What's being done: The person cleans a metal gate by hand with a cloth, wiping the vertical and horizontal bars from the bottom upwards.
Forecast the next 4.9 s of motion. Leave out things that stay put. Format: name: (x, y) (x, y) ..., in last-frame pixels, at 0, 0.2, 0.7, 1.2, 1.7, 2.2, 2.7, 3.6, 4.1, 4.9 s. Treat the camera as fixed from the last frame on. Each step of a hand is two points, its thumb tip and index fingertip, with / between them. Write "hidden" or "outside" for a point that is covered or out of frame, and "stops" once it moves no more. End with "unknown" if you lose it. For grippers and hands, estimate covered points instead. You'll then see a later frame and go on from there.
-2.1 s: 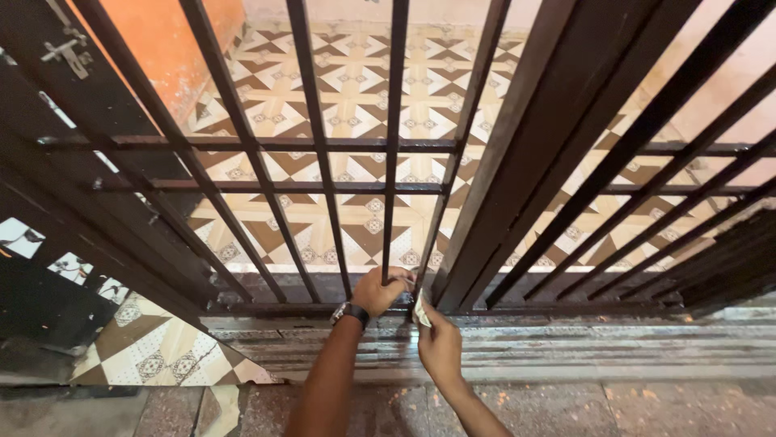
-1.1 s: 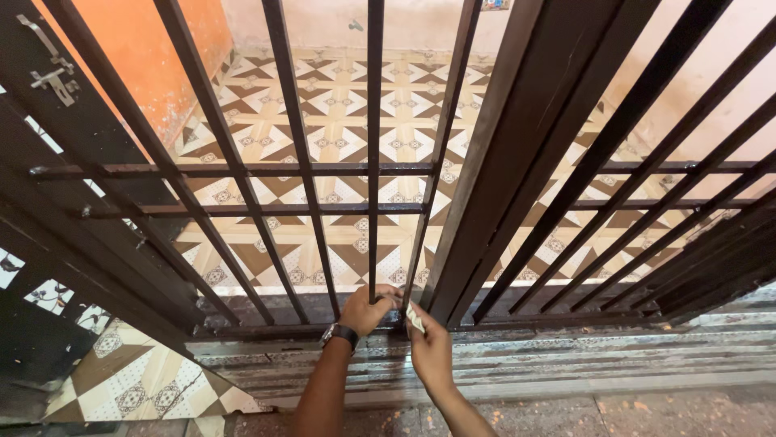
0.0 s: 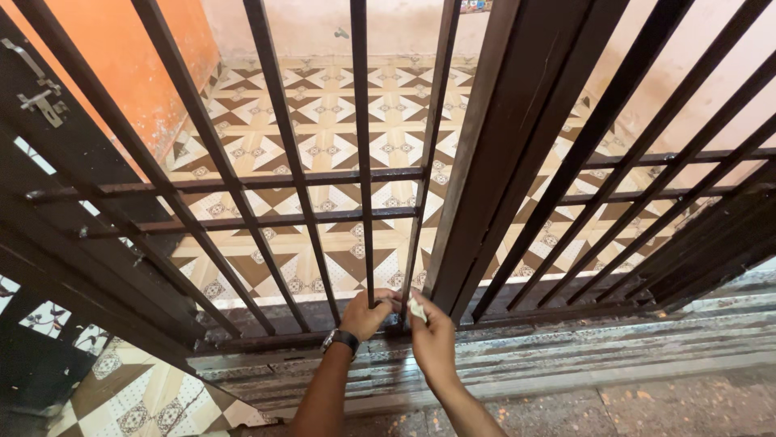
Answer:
small cream cloth: (417, 310) (426, 264) (420, 287) (421, 299) (434, 202) (438, 185) (412, 277) (418, 359) (412, 323) (410, 325)
right hand: (410, 307)/(407, 284) (421, 269)/(425, 238) (414, 292)/(415, 265) (415, 299)/(413, 275) (425, 221)/(438, 180) (429, 197)/(441, 152) (417, 292)/(414, 258) (423, 357)/(416, 352) (420, 342)/(410, 319) (423, 337)/(411, 311)

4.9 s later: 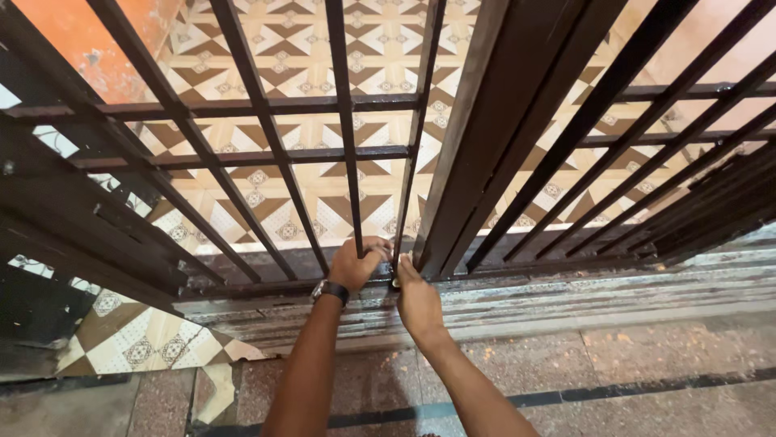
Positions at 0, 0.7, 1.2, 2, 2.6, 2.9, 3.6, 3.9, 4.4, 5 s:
small cream cloth: (398, 277) (395, 282) (399, 279) (429, 310) (338, 328) (381, 290) (407, 267) (404, 258) (410, 254) (416, 236)
left hand: (379, 252)/(387, 249) (376, 254)/(385, 251) (377, 257)/(387, 251) (371, 279)/(340, 256) (337, 325)/(340, 324) (384, 287)/(383, 284) (411, 270)/(401, 251) (414, 274)/(399, 249) (416, 263)/(405, 239) (422, 263)/(407, 227)
right hand: (410, 289)/(400, 263) (411, 294)/(398, 269) (411, 294)/(397, 268) (439, 315)/(435, 311) (473, 283)/(496, 264) (475, 219)/(464, 232) (471, 222)/(467, 246) (471, 220)/(467, 243) (465, 224)/(457, 236) (462, 228)/(453, 235)

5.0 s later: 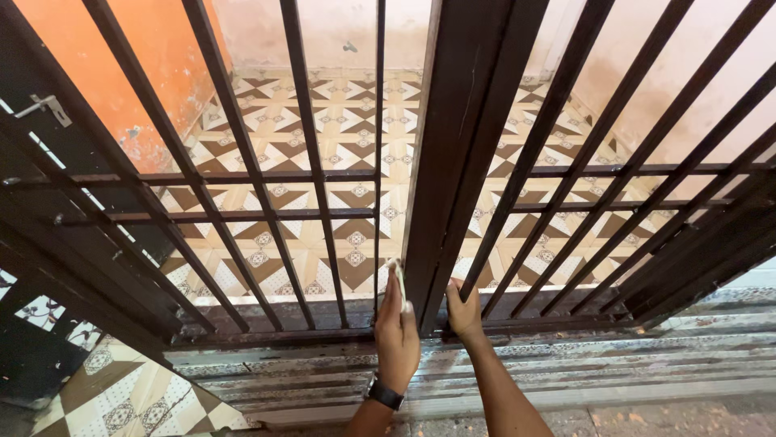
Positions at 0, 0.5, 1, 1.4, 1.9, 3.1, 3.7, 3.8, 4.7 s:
small cream cloth: (399, 283) (403, 263) (405, 246) (398, 275) (395, 291) (393, 276) (400, 253) (397, 272) (406, 170)
left hand: (405, 310)/(391, 274) (406, 287)/(394, 254) (411, 275)/(397, 242) (405, 286)/(390, 255) (402, 300)/(387, 271) (402, 294)/(389, 265) (408, 271)/(392, 237) (407, 284)/(392, 250) (407, 192)/(398, 154)

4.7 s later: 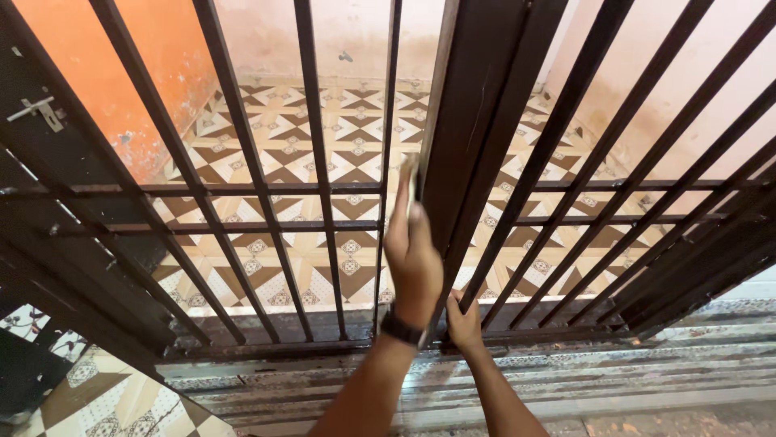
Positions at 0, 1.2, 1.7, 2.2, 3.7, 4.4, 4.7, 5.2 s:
small cream cloth: (412, 186) (403, 275) (394, 305) (396, 329) (356, 383) (388, 357) (395, 358) (421, 355)
left hand: (413, 208)/(404, 169) (411, 297)/(397, 266) (406, 337)/(393, 305) (401, 345)/(395, 323) (351, 395)/(355, 386) (401, 355)/(397, 353) (405, 351)/(401, 351) (421, 354)/(420, 350)
right hand: (449, 294)/(442, 292) (453, 294)/(445, 298) (451, 293)/(445, 304) stops

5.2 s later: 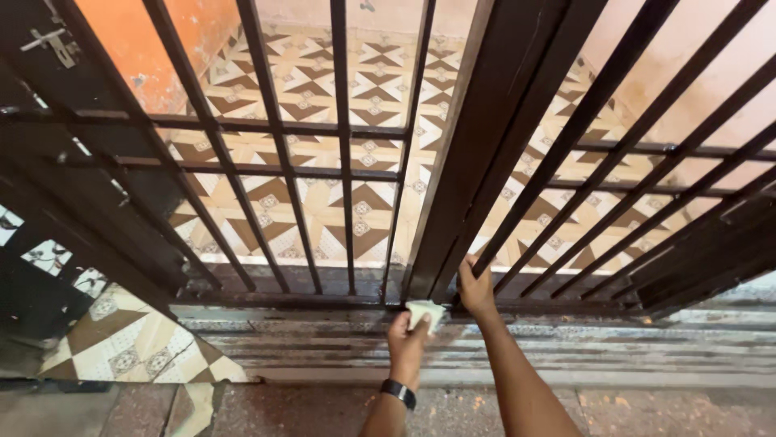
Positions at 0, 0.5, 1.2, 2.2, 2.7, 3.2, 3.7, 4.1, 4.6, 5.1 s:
small cream cloth: (424, 314) (401, 334) (415, 360) (421, 369) (433, 332) (427, 315) (423, 315) (413, 314) (420, 314) (420, 307)
left hand: (424, 313)/(424, 310) (402, 341)/(402, 336) (415, 376)/(400, 343) (414, 360)/(408, 346) (370, 274)/(362, 257) (365, 276)/(373, 275) (365, 276)/(373, 274) (365, 275)/(373, 274) (366, 273)/(372, 269) (364, 273)/(373, 277)
right hand: (460, 257)/(456, 269) (458, 312)/(468, 295) (428, 364)/(428, 345) (417, 379)/(421, 359) (430, 334)/(442, 333) (419, 315)/(433, 313) (425, 311)/(433, 311) (414, 309)/(423, 311) (417, 310)/(428, 311) (419, 304)/(430, 305)

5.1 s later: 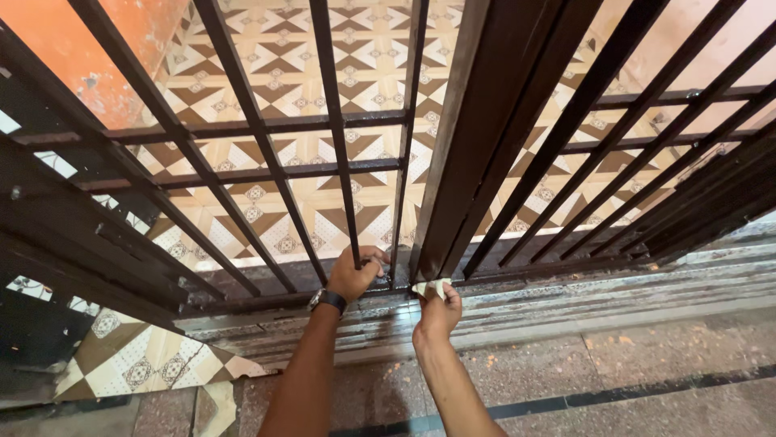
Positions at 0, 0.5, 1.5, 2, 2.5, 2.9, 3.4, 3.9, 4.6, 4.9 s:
small cream cloth: (432, 288) (434, 288) (436, 284) (429, 285) (460, 256) (436, 272) (452, 231) (451, 242) (456, 218) (441, 246)
right hand: (431, 285)/(441, 284) (434, 289)/(444, 285) (437, 279)/(448, 276) (430, 282)/(436, 276) (457, 265)/(458, 253) (444, 287)/(429, 270) (453, 241)/(443, 233) (445, 252)/(444, 245) (454, 231)/(447, 224) (440, 258)/(429, 247)

